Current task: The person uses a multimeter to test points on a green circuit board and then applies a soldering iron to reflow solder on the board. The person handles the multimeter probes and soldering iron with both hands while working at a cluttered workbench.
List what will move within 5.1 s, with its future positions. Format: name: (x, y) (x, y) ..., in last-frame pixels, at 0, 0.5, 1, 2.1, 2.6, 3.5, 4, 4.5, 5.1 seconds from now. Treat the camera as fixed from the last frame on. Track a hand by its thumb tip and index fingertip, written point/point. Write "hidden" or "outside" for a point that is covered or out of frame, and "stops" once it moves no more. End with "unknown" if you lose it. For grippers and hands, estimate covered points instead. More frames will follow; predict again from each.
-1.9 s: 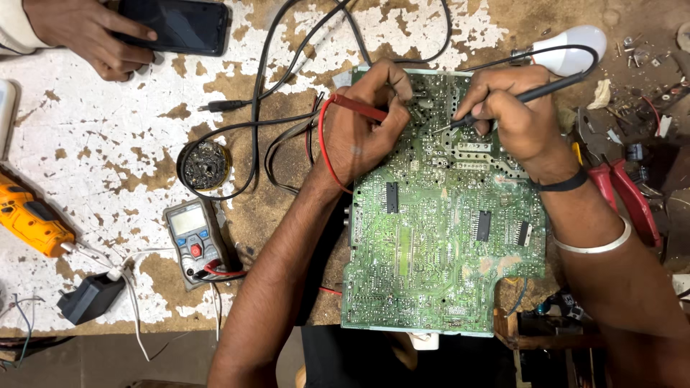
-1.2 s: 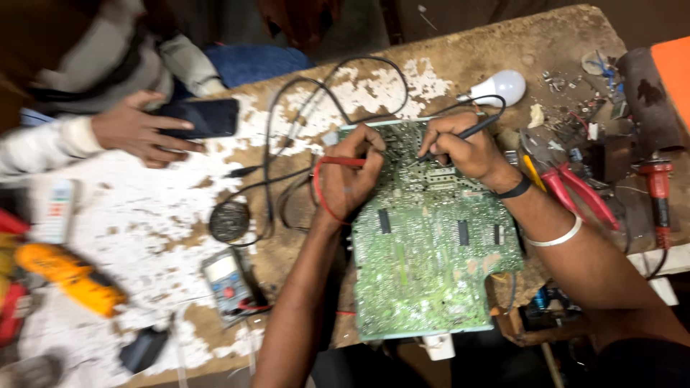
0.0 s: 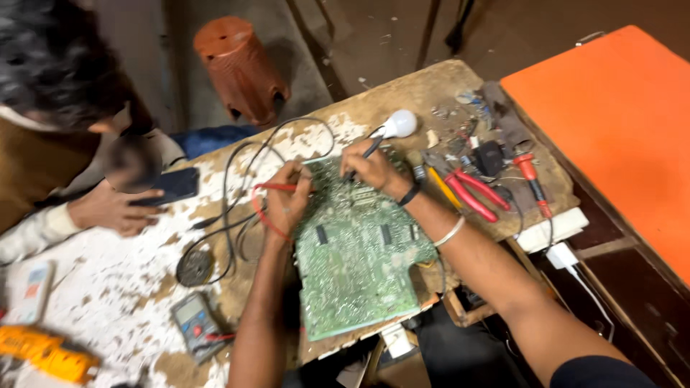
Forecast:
black multimeter probe: (368, 153) (358, 151) (358, 149) (357, 154) (349, 156) (366, 151) (359, 148) (361, 146) (361, 153)
right hand: (350, 160)/(345, 174) (340, 155)/(344, 170) (342, 159)/(345, 172) (337, 161)/(339, 178) (331, 168)/(327, 162) (347, 155)/(342, 166) (341, 153)/(338, 163) (342, 156)/(339, 165) (348, 157)/(345, 168)

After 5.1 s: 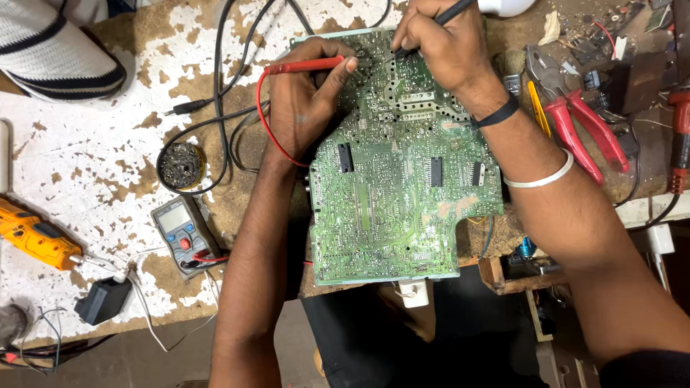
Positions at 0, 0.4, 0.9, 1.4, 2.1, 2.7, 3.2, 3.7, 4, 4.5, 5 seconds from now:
black multimeter probe: (440, 19) (433, 24) (443, 7) (449, 9) (442, 13) (440, 14) (440, 15) (442, 17) (441, 18) (442, 12) (443, 11)
right hand: (415, 24)/(406, 44) (409, 28)/(400, 46) (404, 18)/(398, 36) (410, 18)/(405, 41) (406, 18)/(393, 39) (406, 21)/(391, 41) (406, 26)/(392, 42) (409, 26)/(394, 41) (410, 28)/(394, 42) (408, 25)/(394, 41) (410, 12)/(404, 37)

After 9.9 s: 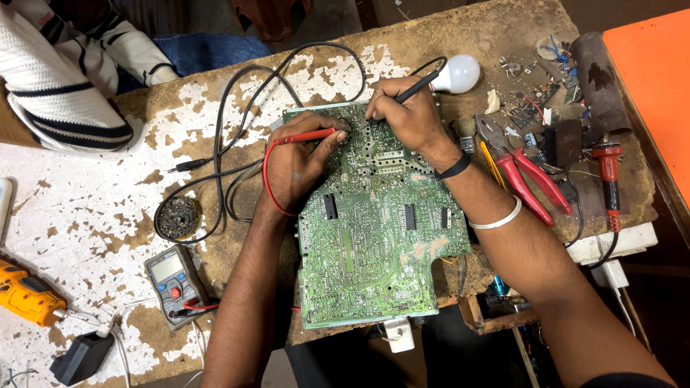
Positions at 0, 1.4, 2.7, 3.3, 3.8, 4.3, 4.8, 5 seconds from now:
black multimeter probe: (406, 95) (408, 93) (378, 108) (381, 112) (392, 102) (407, 92) (408, 98) (404, 100)
left hand: (345, 136)/(340, 130) (349, 135)/(343, 126) (343, 140)/(333, 119) (348, 140)/(336, 120) (341, 129)/(334, 128) (330, 122)/(321, 123) (334, 125)/(324, 127) (335, 125)/(323, 124)
right hand: (378, 101)/(372, 116) (378, 101)/(376, 115) (360, 125)/(350, 109) (362, 126)/(354, 110) (363, 107)/(358, 96) (384, 92)/(373, 94) (386, 100)/(372, 108) (381, 102)/(370, 108)

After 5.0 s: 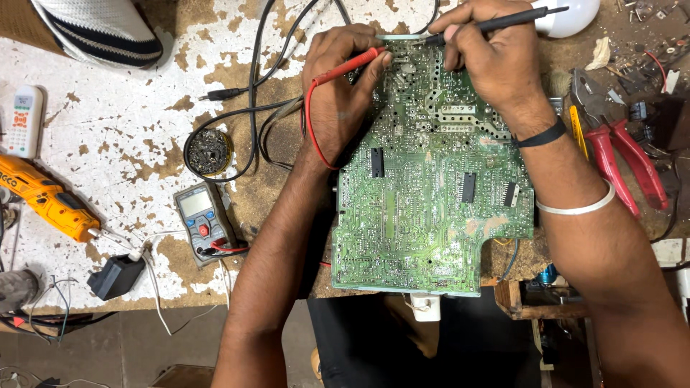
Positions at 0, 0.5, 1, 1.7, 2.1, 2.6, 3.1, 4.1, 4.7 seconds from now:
red multimeter probe: (351, 65) (354, 65) (361, 64) (352, 61) (365, 50) (370, 55) (357, 53) (355, 49) (362, 51)
left hand: (391, 55)/(376, 52) (396, 60)/(385, 48) (399, 69)/(393, 46) (375, 48)/(385, 33) (385, 55)/(385, 39) (392, 59)/(393, 40) (380, 50)/(382, 44) (382, 49)/(379, 42) (386, 54)/(387, 41)
right hand: (456, 25)/(438, 34) (454, 26)/(437, 29) (452, 25)/(434, 29) (452, 30)/(436, 37) (456, 21)/(437, 33) (479, 19)/(446, 24) (465, 13)/(434, 24) stops

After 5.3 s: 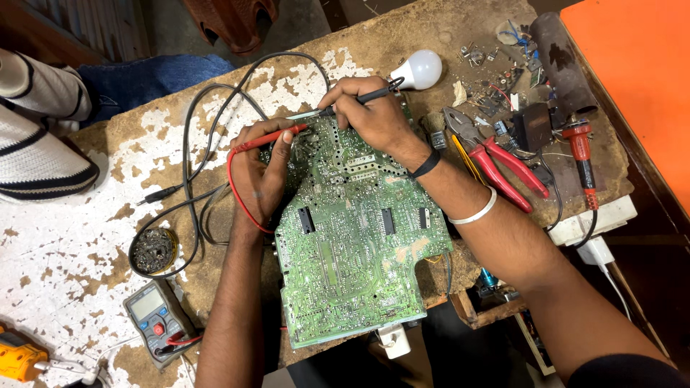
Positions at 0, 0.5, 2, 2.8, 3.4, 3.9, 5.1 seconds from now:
red multimeter probe: (271, 137) (271, 139) (270, 142) (281, 142) (275, 146) (271, 146) (273, 156)
black multimeter probe: (359, 100) (360, 97) (362, 98) (350, 120) (346, 122) (349, 119) (341, 126)
left hand: (289, 134)/(288, 128) (291, 135)/(291, 126) (288, 138)/(289, 129) (301, 144)/(297, 134) (294, 144)/(296, 136) (293, 140)/(293, 148) (304, 152)/(295, 133)
right hand: (341, 100)/(324, 109) (342, 96)/(325, 106) (339, 98)/(328, 107) (319, 131)/(319, 122) (313, 134)/(317, 127) (317, 128)/(316, 123) (313, 138)/(310, 129)

